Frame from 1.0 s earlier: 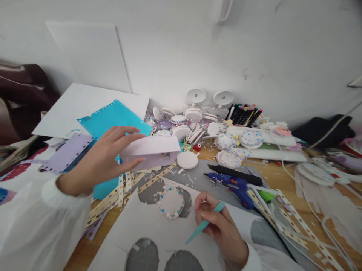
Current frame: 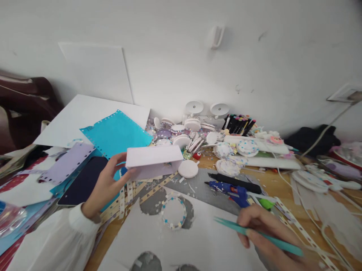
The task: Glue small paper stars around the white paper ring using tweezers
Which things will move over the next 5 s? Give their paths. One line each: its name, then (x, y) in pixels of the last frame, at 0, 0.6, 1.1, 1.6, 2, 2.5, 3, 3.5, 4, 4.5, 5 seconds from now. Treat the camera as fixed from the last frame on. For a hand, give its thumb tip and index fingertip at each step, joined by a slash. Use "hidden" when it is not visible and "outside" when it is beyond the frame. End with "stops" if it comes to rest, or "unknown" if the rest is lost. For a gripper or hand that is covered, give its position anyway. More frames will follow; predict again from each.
pale lilac open box: (154, 162) (156, 163) (156, 163) (156, 163) (156, 163) (156, 163) (148, 169) (152, 166) stops
teal tweezers: (222, 244) (193, 231) (204, 231) (190, 183) (177, 178) (177, 176) (179, 182) (180, 179) (179, 178) (196, 195) (200, 199)
white paper ring decorated with stars: (174, 212) (174, 212) (171, 218) (166, 217) (168, 215) stops
left hand: (135, 168)/(131, 155) (129, 187)/(122, 175) (171, 237)/(180, 200) (168, 245)/(173, 201) (156, 263)/(176, 194) (140, 171)/(128, 151) (129, 165)/(127, 159) (136, 171)/(130, 159) (137, 172)/(132, 159) (133, 179)/(126, 161) (161, 209)/(169, 200)

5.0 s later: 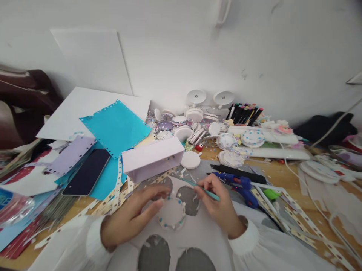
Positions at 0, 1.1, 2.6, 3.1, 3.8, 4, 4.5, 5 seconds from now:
small blue paper star: hidden (176, 183) (173, 175) (174, 178) (175, 178) hidden hidden hidden
left hand: (161, 198)/(169, 189) (176, 189)/(177, 177) (171, 174)/(175, 175) (174, 177)/(176, 177) (175, 177)/(177, 177) (173, 177)/(176, 176) (164, 180)/(176, 179) (172, 183)/(174, 184)
right hand: (197, 187)/(206, 192) (191, 182)/(201, 189) (197, 187)/(201, 188) (193, 190)/(197, 190) (194, 190)/(198, 191) (196, 188)/(200, 189) (195, 191)/(200, 193) (195, 194)/(200, 196)

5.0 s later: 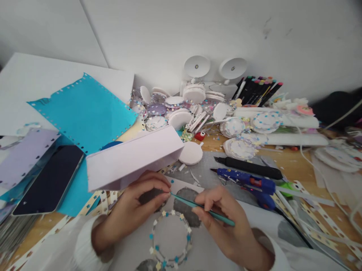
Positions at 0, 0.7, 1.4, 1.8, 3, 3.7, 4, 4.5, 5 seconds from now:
teal tweezers: (203, 209) (207, 207) (210, 200) (218, 202) (263, 257) outside outside outside (141, 260)
blue hot glue gun: (251, 182) (251, 182) (251, 182) (251, 182) (251, 182) (251, 182) (251, 182) (251, 182) (278, 182)
small blue paper star: hidden hidden hidden (182, 181) (204, 207) (175, 223) (164, 229) (166, 204) (169, 208)
left hand: (167, 194)/(170, 194) (167, 191)/(171, 194) (159, 192)/(167, 194) (151, 200)/(166, 192) outside/(178, 197) outside (187, 269)/outside (159, 241)/(147, 263) (165, 233)/(137, 264)
right hand: (200, 209)/(207, 214) (202, 204)/(212, 208) (212, 199)/(220, 204) (216, 198)/(228, 203) (253, 253)/outside unknown

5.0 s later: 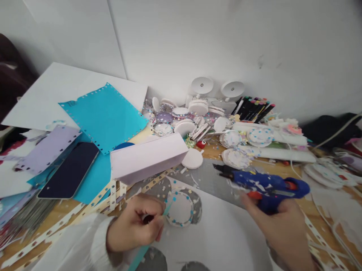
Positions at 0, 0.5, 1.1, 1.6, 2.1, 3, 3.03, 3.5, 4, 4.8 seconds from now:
teal tweezers: (152, 235) (167, 238) (169, 241) (168, 239) outside (192, 257) (191, 253) (246, 257) (228, 242) (225, 244)
blue hot glue gun: (266, 187) (240, 217) (239, 217) (257, 202) (247, 191) stops
small blue paper star: (175, 198) (183, 218) (185, 222) (183, 218) (173, 210) (186, 222) (186, 219) (201, 208) (196, 214) (186, 214)
left hand: (171, 215)/(148, 240) (170, 243)/(150, 240) (172, 248)/(150, 243) (172, 244)/(148, 241) (171, 239)/outside (190, 243)/outside (191, 241)/outside (176, 222)/(183, 188) (176, 239)/(187, 189) (183, 227)/(177, 186)
right hand: (238, 191)/(251, 205) (224, 217)/(229, 215) (222, 214)/(227, 213) (236, 202)/(242, 201) (248, 201)/(251, 196) outside outside (231, 237)/outside (230, 233)/(256, 270) (216, 230)/(230, 253)

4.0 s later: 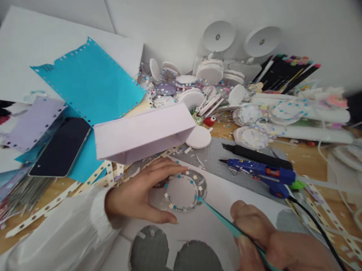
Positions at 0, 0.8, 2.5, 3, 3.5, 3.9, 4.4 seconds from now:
teal tweezers: (240, 236) (236, 238) hidden hidden (246, 215) (244, 218) (240, 226)
white paper ring decorated with stars: (182, 193) (177, 187) (174, 187) (173, 185) (175, 188) stops
small blue paper star: (200, 199) (188, 199) hidden hidden (192, 191) (190, 193) (190, 198)
left hand: (176, 222)/(190, 171) (183, 210)/(178, 167) (177, 208)/(174, 166) (168, 204)/(171, 168) (178, 206)/(174, 167) (180, 208)/(175, 167) (183, 212)/(177, 169)
right hand: (244, 225)/outside (225, 221)/(243, 250) unknown

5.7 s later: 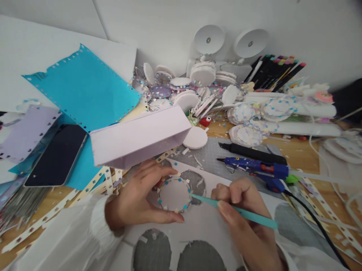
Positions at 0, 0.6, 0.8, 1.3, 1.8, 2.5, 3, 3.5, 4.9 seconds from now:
teal tweezers: (235, 210) (251, 195) (246, 196) (240, 203) (218, 213) (208, 213) (242, 206) (247, 192) (222, 223)
white paper ring decorated with stars: (174, 196) (173, 208) (170, 205) (174, 200) (175, 201) (176, 207) (177, 203) (187, 223) (183, 222)
left hand: (183, 223)/(177, 175) (173, 230)/(183, 189) (167, 219)/(182, 188) (177, 225)/(184, 181) (187, 235)/(185, 184) (192, 236)/(187, 190) (186, 245)/(190, 183) (193, 264)/(200, 188) (130, 226)/(142, 233)
right hand: (226, 198)/(235, 208) (242, 184)/(246, 192) (237, 185)/(239, 193) (225, 191)/(212, 194) (195, 207)/(190, 200) (194, 209)/(181, 204) (225, 192)/(220, 182) (253, 198)/(242, 188) (209, 217)/(204, 209)

